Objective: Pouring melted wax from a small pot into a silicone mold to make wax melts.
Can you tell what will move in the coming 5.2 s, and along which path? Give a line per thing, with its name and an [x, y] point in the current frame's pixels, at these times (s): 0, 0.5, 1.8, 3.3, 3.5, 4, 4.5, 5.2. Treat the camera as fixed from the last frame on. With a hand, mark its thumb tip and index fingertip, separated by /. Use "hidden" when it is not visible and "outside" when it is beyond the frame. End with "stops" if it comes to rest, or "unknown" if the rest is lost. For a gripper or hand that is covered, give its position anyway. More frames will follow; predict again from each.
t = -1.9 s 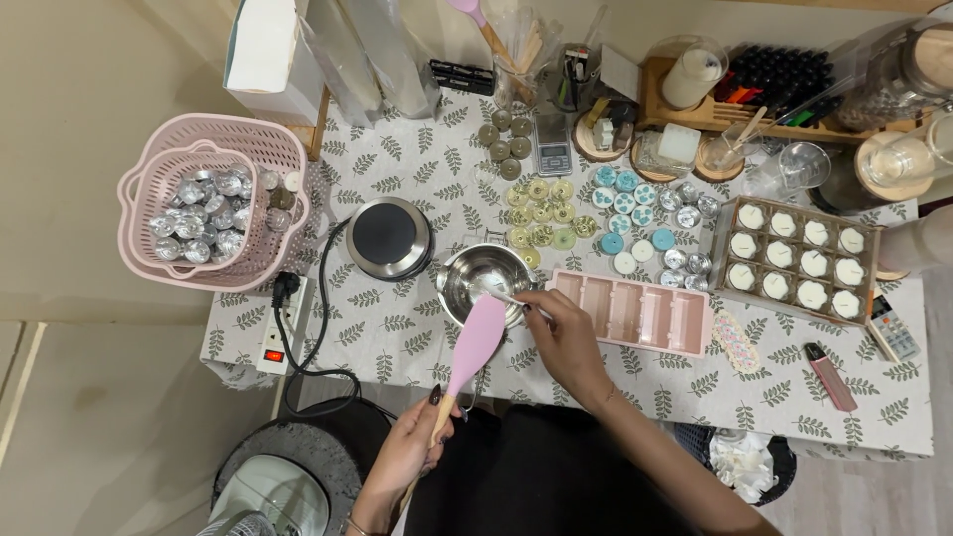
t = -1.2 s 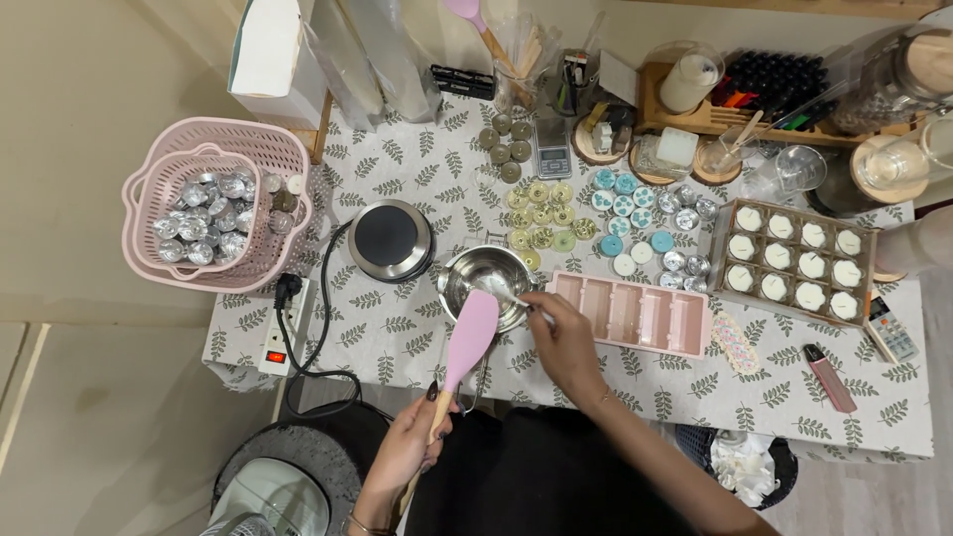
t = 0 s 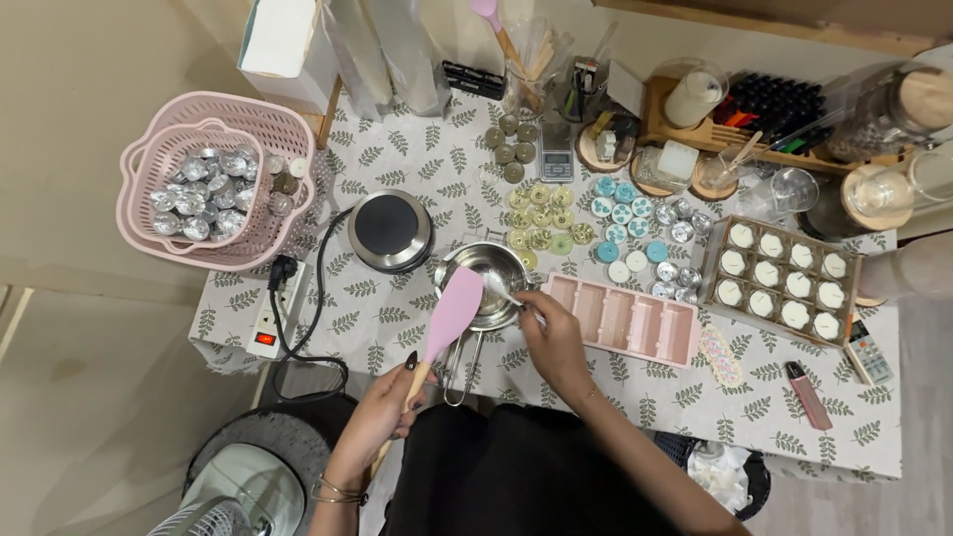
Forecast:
left hand: [411, 369]/[434, 381] [410, 368]/[434, 382] [418, 372]/[442, 383] [422, 374]/[416, 359] [417, 378]/[411, 365] [413, 380]/[406, 364] [413, 384]/[409, 368] [420, 384]/[415, 369]

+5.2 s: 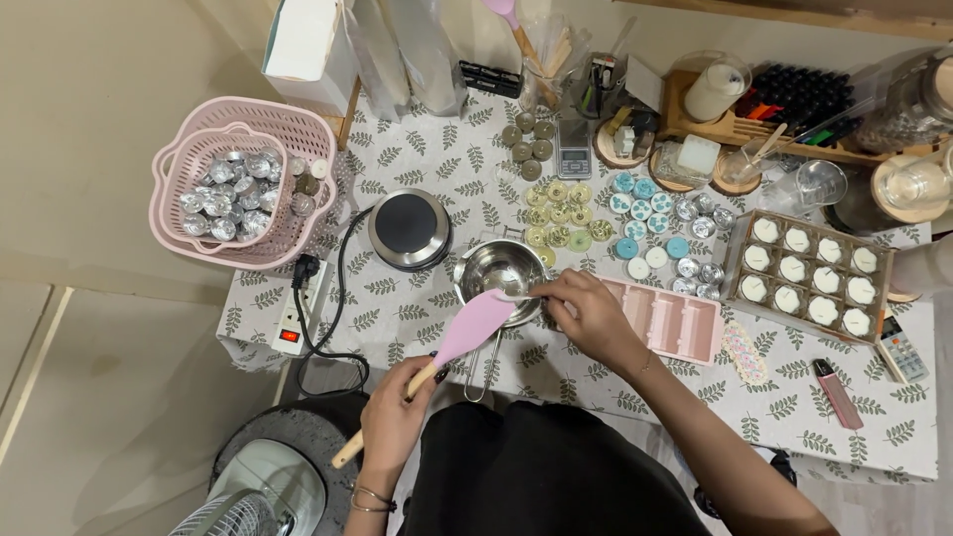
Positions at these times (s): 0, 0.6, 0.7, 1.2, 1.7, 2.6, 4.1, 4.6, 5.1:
pink silicone spatula with wooden handle: [451, 347] [446, 346] [449, 346] [447, 342] [445, 345] [453, 338] [615, 267] [597, 276] [602, 253]
small white spoon: [520, 298] [543, 287] [532, 300] [525, 312] [526, 309] [534, 311] hidden hidden hidden
left hand: [433, 378]/[429, 363] [432, 380]/[425, 364] [432, 379]/[427, 363] [433, 377]/[427, 363] [431, 378]/[445, 376] [445, 369]/[460, 375] [611, 322]/[615, 297] [599, 325]/[597, 302] [611, 307]/[603, 283]
right hand: [552, 304]/[533, 295] [559, 307]/[556, 297] [552, 321]/[550, 311] [551, 338]/[549, 327] [552, 328]/[546, 321] [554, 338]/[547, 342] [855, 212]/[855, 207] [841, 156]/[838, 156] [808, 139]/[821, 112]

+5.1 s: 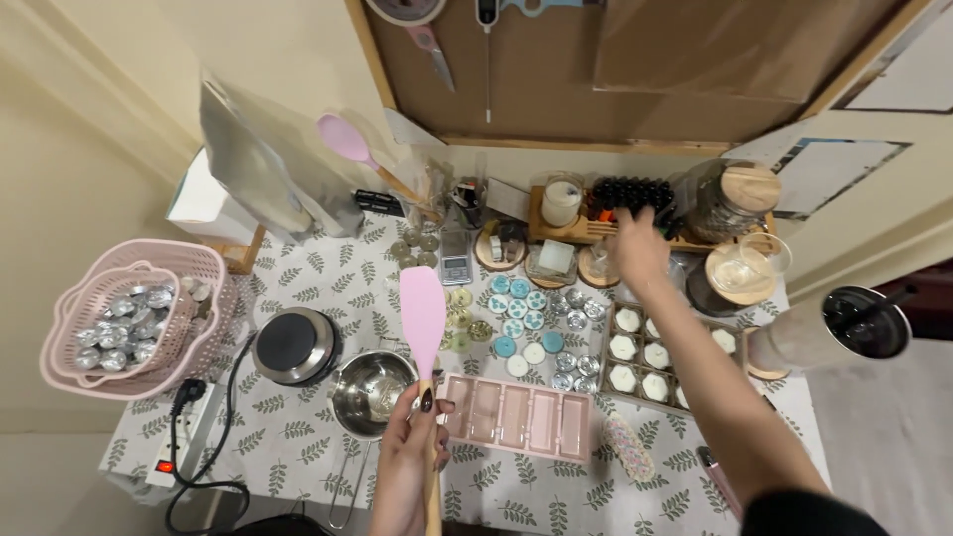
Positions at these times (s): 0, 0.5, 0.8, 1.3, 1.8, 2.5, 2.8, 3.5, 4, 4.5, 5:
pink silicone spatula with wooden handle: [424, 354] [440, 322] [394, 321] [327, 349] [318, 357] [318, 381] [328, 390] [243, 410] [245, 416] [255, 398] [289, 179]
left hand: [429, 407]/[432, 383] [436, 367]/[457, 362] [391, 368]/[415, 361] [325, 400]/[339, 377] [320, 412]/[333, 390] [319, 437]/[328, 404] [327, 446]/[336, 419] [235, 468]/[245, 443] [238, 470]/[250, 445] [251, 445]/[267, 423] [318, 197]/[318, 185]
right hand: [609, 240]/[616, 219] [452, 358]/[444, 351] [399, 355]/[393, 362] [377, 294]/[373, 284] [369, 290]/[366, 282] [366, 310]/[365, 302] [367, 312]/[363, 306] [376, 384]/[373, 377] [373, 386]/[373, 380] [369, 384]/[362, 377] [445, 384]/[442, 385]

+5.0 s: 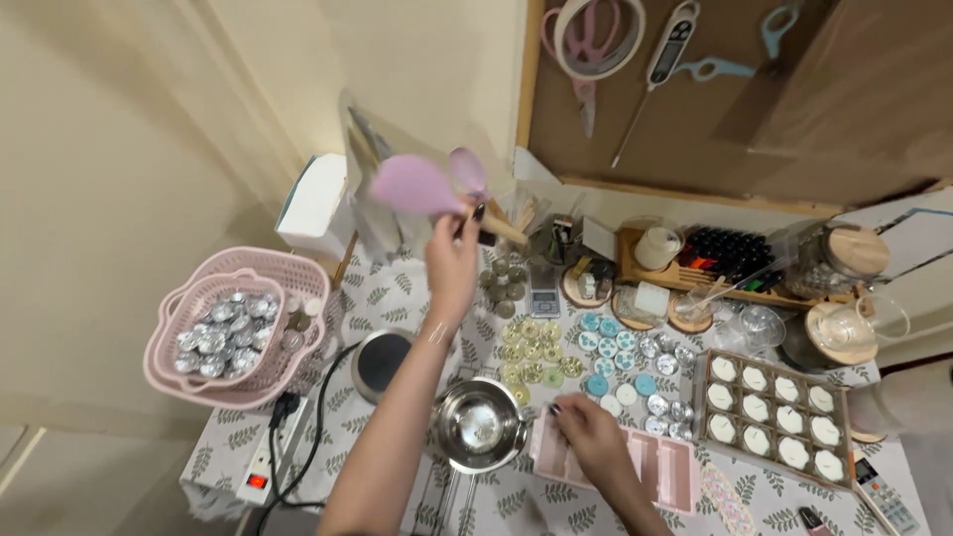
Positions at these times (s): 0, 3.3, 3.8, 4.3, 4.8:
pink silicone spatula with wooden handle: [451, 203] hidden [477, 198] stops
white paper tissue: hidden [302, 165] [459, 379] [548, 503] [583, 514]
left hand: [471, 221]/[468, 210] [273, 158]/[276, 162] [440, 430]/[439, 414] [525, 509]/[540, 504] outside

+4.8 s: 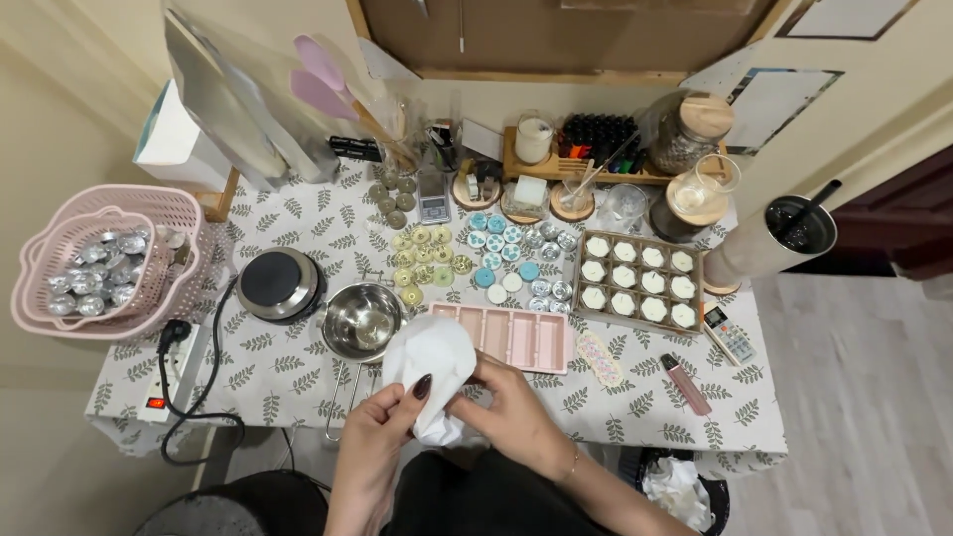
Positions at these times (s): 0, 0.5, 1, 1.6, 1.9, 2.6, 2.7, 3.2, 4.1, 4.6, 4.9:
white paper tissue: [429, 369] [462, 374] [490, 380] [495, 392] [530, 360] [523, 374] [520, 374] [507, 371] [540, 375] [543, 385] [499, 432]
left hand: [421, 391]/[430, 405] [447, 392]/[441, 387] [454, 387]/[444, 355] [463, 385]/[475, 390] [398, 397]/[353, 385] [382, 394]/[382, 402] [380, 391]/[378, 401] [382, 395]/[361, 395] [364, 393]/[322, 376] [424, 376]/[422, 351] [484, 376]/[486, 344]
right hand: [448, 406]/[440, 376] [469, 386]/[456, 373] [487, 365]/[472, 350] [501, 402]/[488, 366] [527, 368]/[522, 363] [521, 382]/[516, 366] [518, 382]/[513, 367] [514, 382]/[514, 372] [544, 360]/[538, 361] [533, 368]/[523, 373] [483, 381]/[471, 396]

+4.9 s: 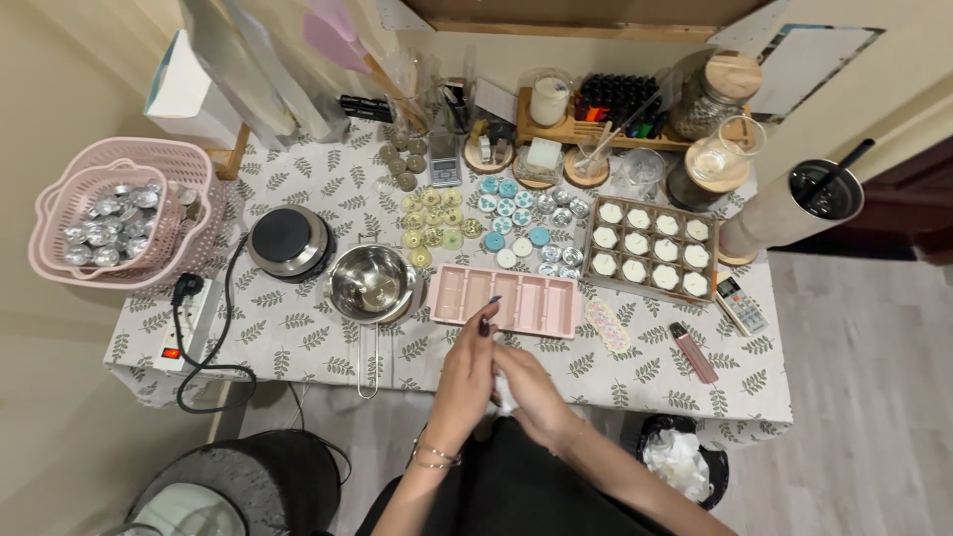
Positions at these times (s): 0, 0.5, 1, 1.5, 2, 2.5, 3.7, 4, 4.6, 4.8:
white paper tissue: [503, 392] [471, 374] [459, 365] [448, 363] [444, 350] [441, 355] [308, 338] [300, 316] [288, 303] [286, 299]
pink silicone mold: [503, 301] [503, 301] [503, 301] [507, 308] [509, 308] [505, 310] [553, 309] stops
round electric hot plate: [289, 241] [289, 241] [289, 241] [289, 241] [289, 241] [289, 241] [289, 241] [280, 236] [265, 221] [262, 218]
left hand: [490, 336]/[493, 305] [460, 366]/[453, 327] [470, 363]/[463, 330] [435, 341]/[427, 328] [433, 325]/[437, 319] [430, 329]/[438, 326] [294, 315]/[304, 306] [291, 296]/[305, 282] [278, 282]/[291, 266] [276, 281]/[287, 264]
right hand: [490, 343]/[477, 357] [464, 347]/[433, 351] [509, 335]/[478, 349] [584, 331]/[582, 327] [578, 330]/[582, 323] [576, 333]/[579, 327] [332, 368]/[328, 357] [330, 309]/[342, 294] [305, 292]/[317, 277] [292, 292]/[309, 277]

